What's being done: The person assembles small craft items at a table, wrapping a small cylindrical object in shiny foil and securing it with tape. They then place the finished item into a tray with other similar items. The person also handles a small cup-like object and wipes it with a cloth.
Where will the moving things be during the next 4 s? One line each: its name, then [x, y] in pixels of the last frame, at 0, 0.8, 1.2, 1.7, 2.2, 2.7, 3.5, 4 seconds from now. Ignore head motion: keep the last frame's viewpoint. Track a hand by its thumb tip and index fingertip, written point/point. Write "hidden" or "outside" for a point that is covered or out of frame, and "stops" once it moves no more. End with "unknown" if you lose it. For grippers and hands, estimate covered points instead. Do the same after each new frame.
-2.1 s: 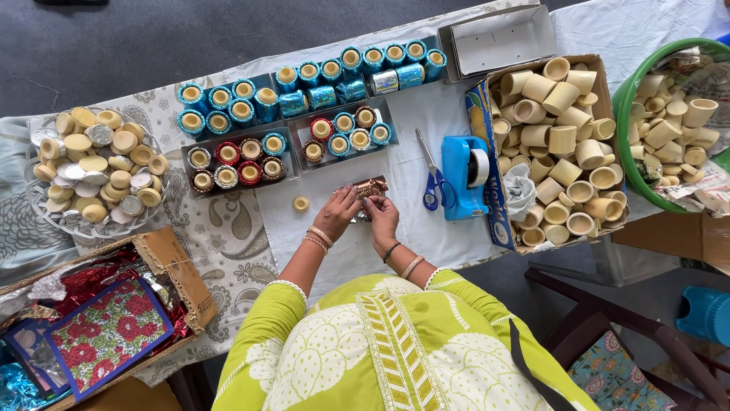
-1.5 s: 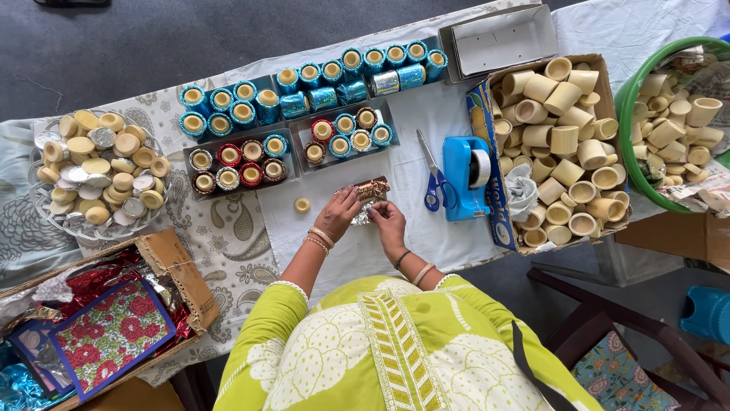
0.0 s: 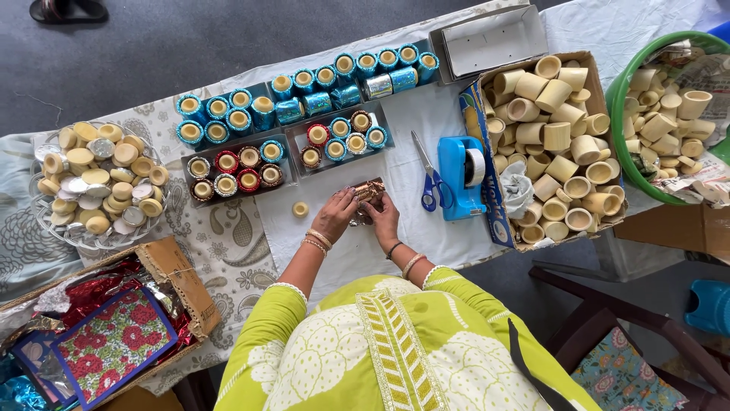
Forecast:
copper foil-wrapped cylinder: [365, 192] [356, 190] [352, 190] [348, 199] [348, 199] [351, 202] [358, 202] [363, 201]
left hand: [349, 209]/[355, 200] [346, 205]/[351, 187] [350, 207]/[351, 193] [340, 204]/[342, 196] [338, 198]/[338, 193] [335, 197]/[338, 195] [347, 213]/[351, 202] [350, 214]/[354, 204]
right hand: [362, 201]/[369, 200] [365, 230]/[361, 209] [356, 209]/[352, 201] [351, 195]/[352, 190] [353, 196]/[350, 188] [356, 201]/[350, 189] [377, 178]/[377, 177] [389, 205]/[392, 201]

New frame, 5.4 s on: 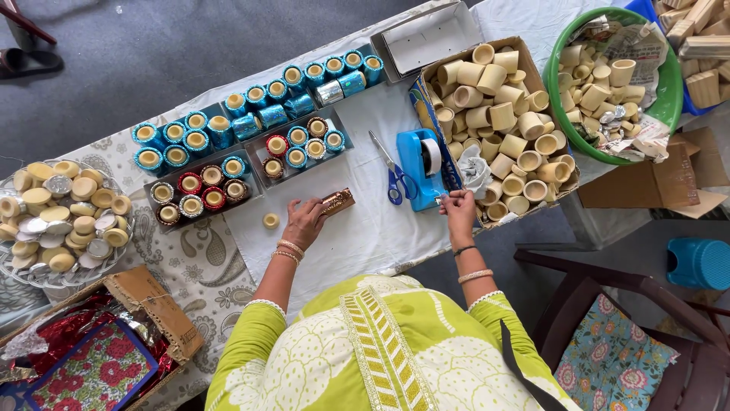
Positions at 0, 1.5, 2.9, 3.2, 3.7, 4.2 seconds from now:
piece of clear tape: [439, 200] [330, 202] hidden hidden hidden hidden
left hand: [325, 216]/[326, 205] [324, 219]/[324, 207] [327, 220]/[324, 206] [326, 222]/[321, 206] [328, 223]/[323, 206] [328, 217]/[317, 187]
right hand: [444, 193]/[452, 193] [332, 200]/[334, 197] [330, 204]/[329, 199] [330, 203]/[329, 197] [338, 187]/[335, 185] [352, 202]/[347, 196]

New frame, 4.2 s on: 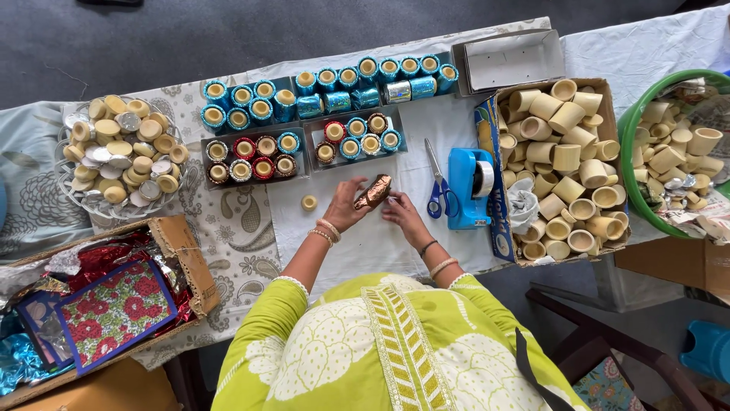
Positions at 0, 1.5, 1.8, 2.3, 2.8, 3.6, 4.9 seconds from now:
right hand: [392, 201]/[388, 193] [394, 185]/[383, 183] [394, 185]/[385, 180] [371, 199]/[372, 186] [372, 203]/[374, 178] [373, 186]/[373, 179] [367, 199]/[372, 184]

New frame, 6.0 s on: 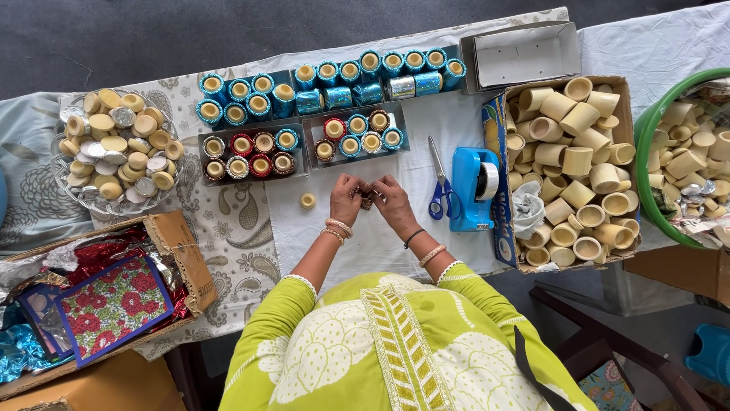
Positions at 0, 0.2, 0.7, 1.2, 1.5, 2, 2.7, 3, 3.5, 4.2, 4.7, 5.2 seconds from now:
right hand: [374, 195]/[370, 187] [376, 198]/[372, 188] [372, 203]/[368, 195] [370, 200]/[371, 193] [370, 196]/[376, 186] [371, 192]/[380, 181] [380, 196]/[371, 187] [376, 197]/[372, 191] [375, 199]/[368, 198] [367, 195]/[369, 183] [372, 210]/[367, 196] [378, 207]/[380, 190]

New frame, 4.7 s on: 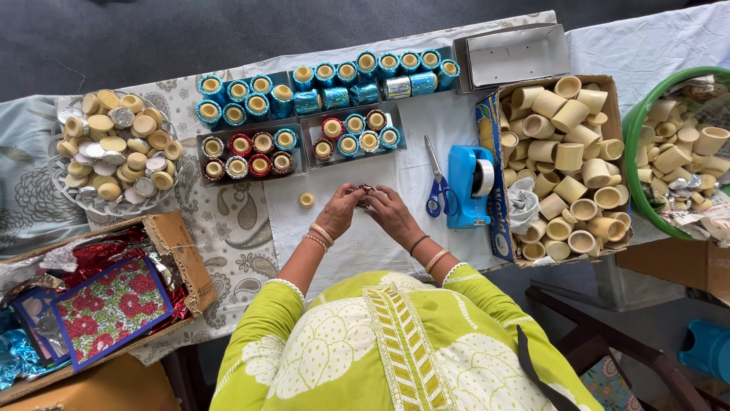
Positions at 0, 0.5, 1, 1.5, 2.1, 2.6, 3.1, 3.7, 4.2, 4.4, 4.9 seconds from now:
left hand: [350, 203]/[365, 189] [360, 192]/[364, 177] [363, 195]/[362, 180] [370, 195]/[365, 187] [366, 189]/[366, 183] [373, 202]/[371, 188] [371, 203]/[371, 190] [368, 195]/[368, 183] stops
right hand: [370, 209]/[366, 194] [376, 206]/[378, 188] [378, 204]/[379, 185] [386, 205]/[379, 185] [377, 201]/[382, 183] [384, 199]/[379, 182] [382, 199]/[377, 187] [381, 188]/[382, 182] [375, 195]/[381, 185] stops

